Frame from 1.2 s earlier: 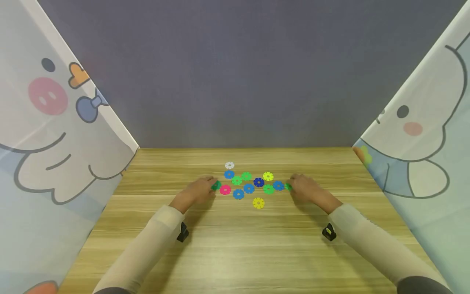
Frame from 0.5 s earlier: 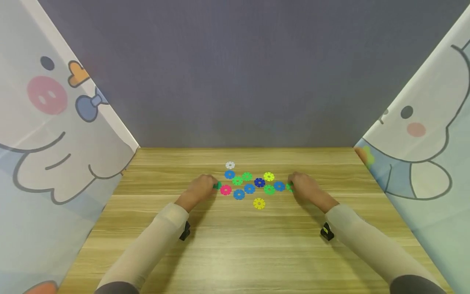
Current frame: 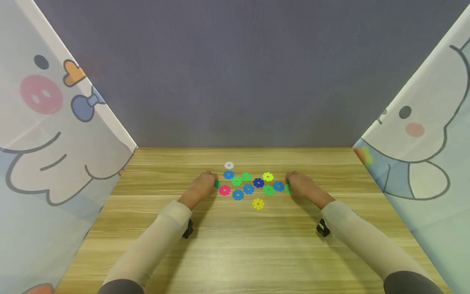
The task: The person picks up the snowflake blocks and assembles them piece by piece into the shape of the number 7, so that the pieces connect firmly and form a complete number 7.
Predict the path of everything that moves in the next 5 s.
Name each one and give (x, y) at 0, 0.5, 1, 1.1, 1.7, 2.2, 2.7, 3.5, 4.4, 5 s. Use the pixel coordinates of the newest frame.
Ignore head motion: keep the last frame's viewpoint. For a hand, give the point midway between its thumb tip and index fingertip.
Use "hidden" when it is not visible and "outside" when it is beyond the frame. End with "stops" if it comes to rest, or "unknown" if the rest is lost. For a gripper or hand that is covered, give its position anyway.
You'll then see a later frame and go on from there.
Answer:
teal snowflake block: (217, 185) (217, 185) (216, 185) (216, 184) (227, 189) (240, 196) (245, 196) stops
green snowflake block: (288, 188) (288, 186) (289, 184) (288, 183) (280, 186) (266, 187) (258, 190) stops
left hand: (214, 189) (213, 189) (213, 189) (214, 188) (227, 186) (240, 193) (246, 194) stops
right hand: (290, 189) (287, 190) (288, 189) (287, 188) (279, 187) (267, 190) (259, 196) stops

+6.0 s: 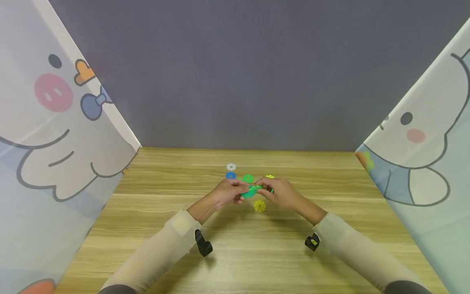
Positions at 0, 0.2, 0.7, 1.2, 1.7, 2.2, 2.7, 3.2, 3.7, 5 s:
yellow snowflake block: (260, 206) (260, 206) (260, 206) (259, 206) (260, 205) (261, 203) (264, 193) (264, 191) stops
right hand: (256, 193) (261, 186) (271, 186) (262, 207) (262, 211) (261, 205) (264, 195) (264, 190) (264, 190) (260, 189)

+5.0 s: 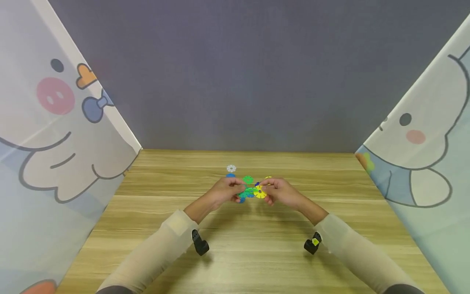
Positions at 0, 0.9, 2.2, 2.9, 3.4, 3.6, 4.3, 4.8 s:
right hand: (260, 190) (270, 195) (271, 196) (272, 200) (270, 198) (269, 198) (266, 194) (267, 193)

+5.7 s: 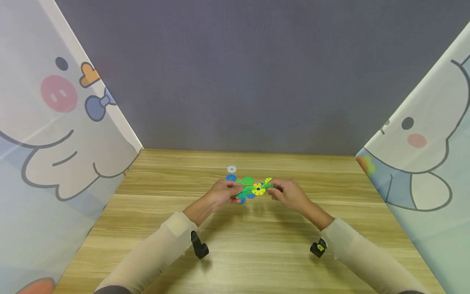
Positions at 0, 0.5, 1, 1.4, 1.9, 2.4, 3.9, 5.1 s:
green snowflake block: (250, 189) (250, 188) (249, 188) (246, 193) (246, 194) (242, 194) stops
yellow snowflake block: (258, 189) (258, 187) (257, 189) (253, 193) (252, 195) (247, 194) stops
green snowflake block: (267, 186) (267, 184) (266, 187) (262, 190) (259, 192) (256, 193) stops
left hand: (242, 191) (243, 189) (244, 188) (253, 196) (255, 198) (250, 198) stops
right hand: (268, 195) (268, 193) (267, 196) (261, 199) (259, 200) (264, 195) (283, 197) (276, 195)

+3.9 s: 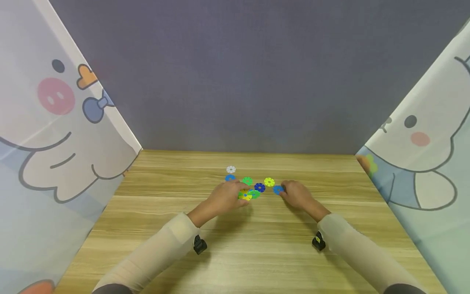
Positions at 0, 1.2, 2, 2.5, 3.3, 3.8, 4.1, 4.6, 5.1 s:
teal snowflake block: hidden hidden hidden hidden hidden hidden (236, 215) (244, 228) (250, 233)
green snowflake block: (240, 195) (239, 197) (240, 195) (241, 195) (243, 196) (242, 196) (244, 205) (247, 219) (250, 223)
yellow snowflake block: (246, 195) (244, 196) (245, 195) (247, 195) (249, 195) (246, 195) (249, 199) (249, 210) (250, 213)
light blue snowflake block: (279, 190) (271, 190) (264, 194) (265, 194) (264, 193) (260, 191) (260, 189) (254, 193) (251, 195)
right hand: (282, 196) (274, 195) (264, 197) (264, 196) (263, 196) (259, 192) (259, 188) (250, 191) (249, 192)

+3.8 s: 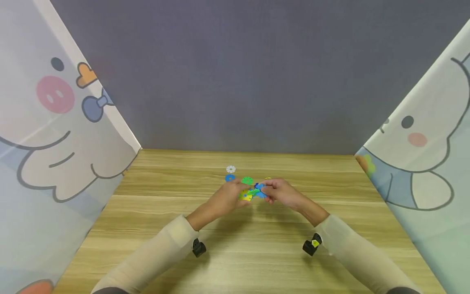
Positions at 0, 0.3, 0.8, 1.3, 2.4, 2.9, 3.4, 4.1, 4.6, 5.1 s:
teal snowflake block: hidden (236, 215) (244, 228) (250, 233) stops
green snowflake block: (242, 196) (244, 205) (247, 219) stops
yellow snowflake block: (247, 195) (250, 199) (250, 210) (251, 213) (247, 213) stops
green snowflake block: (253, 192) (255, 194) (253, 199) (251, 202) (247, 202) stops
light blue snowflake block: (261, 191) (260, 189) (255, 193) (252, 195) (247, 195) stops
yellow snowflake block: hidden hidden hidden hidden (268, 180) (269, 183) (269, 184) (269, 181) (265, 184) (262, 189)
right hand: (259, 192) (259, 188) (251, 191) (250, 192) (266, 181) (271, 185) (272, 187) (269, 183) (267, 188) (263, 195)

